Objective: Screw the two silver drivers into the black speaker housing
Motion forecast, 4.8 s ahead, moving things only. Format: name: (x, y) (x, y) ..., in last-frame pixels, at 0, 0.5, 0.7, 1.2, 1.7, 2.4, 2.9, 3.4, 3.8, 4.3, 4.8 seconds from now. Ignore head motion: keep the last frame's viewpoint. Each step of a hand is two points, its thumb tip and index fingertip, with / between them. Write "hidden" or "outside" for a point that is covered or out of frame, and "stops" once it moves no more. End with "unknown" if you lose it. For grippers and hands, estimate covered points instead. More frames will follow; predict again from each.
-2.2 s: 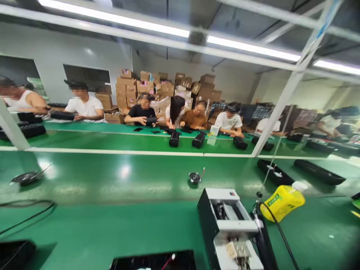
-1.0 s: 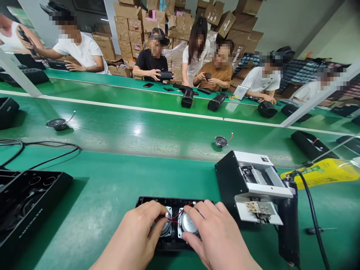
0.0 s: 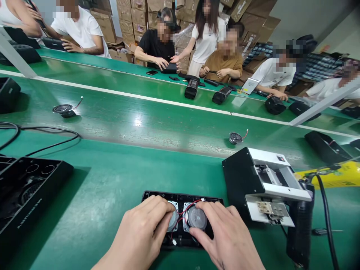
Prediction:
black electric screwdriver: (300, 225) (300, 225) (300, 225) (300, 225) (300, 225) outside hidden hidden hidden hidden outside
silver speaker driver: (168, 217) (168, 216) (168, 216) (190, 236) stops
silver speaker driver: (195, 218) (195, 218) (195, 218) (221, 246) stops
right hand: (197, 226)/(197, 211) (197, 226)/(196, 212) (197, 228)/(196, 212) (286, 226)/(277, 208) (293, 204)/(281, 200) outside unknown

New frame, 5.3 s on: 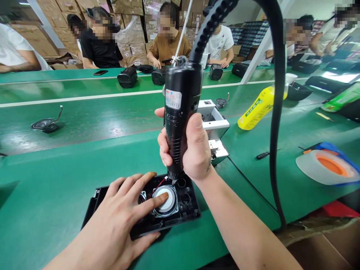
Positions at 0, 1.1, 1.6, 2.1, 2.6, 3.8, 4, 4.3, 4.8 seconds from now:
black electric screwdriver: (179, 119) (191, 114) (280, 73) hidden hidden (120, 130) (122, 136) (125, 140) (120, 148)
right hand: (199, 113)/(157, 116) (221, 108)/(159, 111) (345, 58)/(233, 78) unknown

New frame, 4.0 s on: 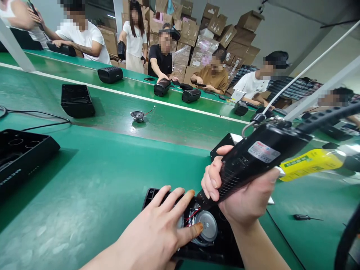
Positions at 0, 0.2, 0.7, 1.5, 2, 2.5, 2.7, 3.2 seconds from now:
black electric screwdriver: (247, 164) (242, 165) (234, 169) outside outside hidden outside (319, 158)
right hand: (288, 166)/(221, 153) (278, 182)/(214, 158) (264, 180)/(204, 166) unknown

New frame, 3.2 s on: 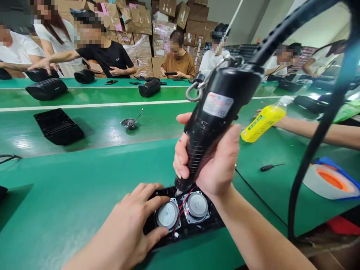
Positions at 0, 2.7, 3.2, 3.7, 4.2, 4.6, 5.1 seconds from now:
black electric screwdriver: (209, 124) hidden hidden (294, 127) (294, 126) (279, 128) (215, 144)

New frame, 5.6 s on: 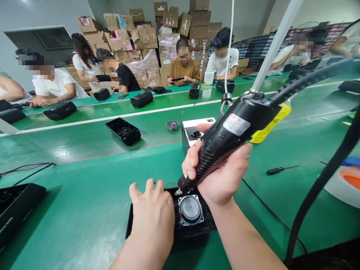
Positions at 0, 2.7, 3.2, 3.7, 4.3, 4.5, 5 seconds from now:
black electric screwdriver: (224, 141) hidden hidden (201, 174) (199, 125) (194, 127) (178, 137)
left hand: (159, 214)/(166, 212) (175, 243)/(158, 243) (167, 237)/(158, 251) (155, 230)/(155, 211) (158, 225)/(164, 209) (161, 227)/(167, 208) (160, 223)/(169, 204)

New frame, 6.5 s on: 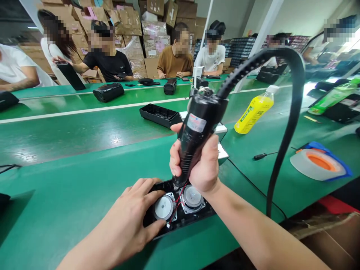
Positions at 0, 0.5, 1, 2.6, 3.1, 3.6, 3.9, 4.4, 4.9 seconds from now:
black electric screwdriver: (194, 137) (264, 115) (309, 123) (258, 102) (324, 77) (220, 96) (185, 117) (176, 128) (163, 138)
left hand: (160, 217)/(167, 200) (171, 199)/(178, 191) (170, 190)/(173, 195) (149, 222)/(158, 195) (155, 216)/(165, 197) (161, 216)/(166, 197) (163, 215)/(167, 195) (163, 214)/(166, 194) (161, 212)/(166, 191)

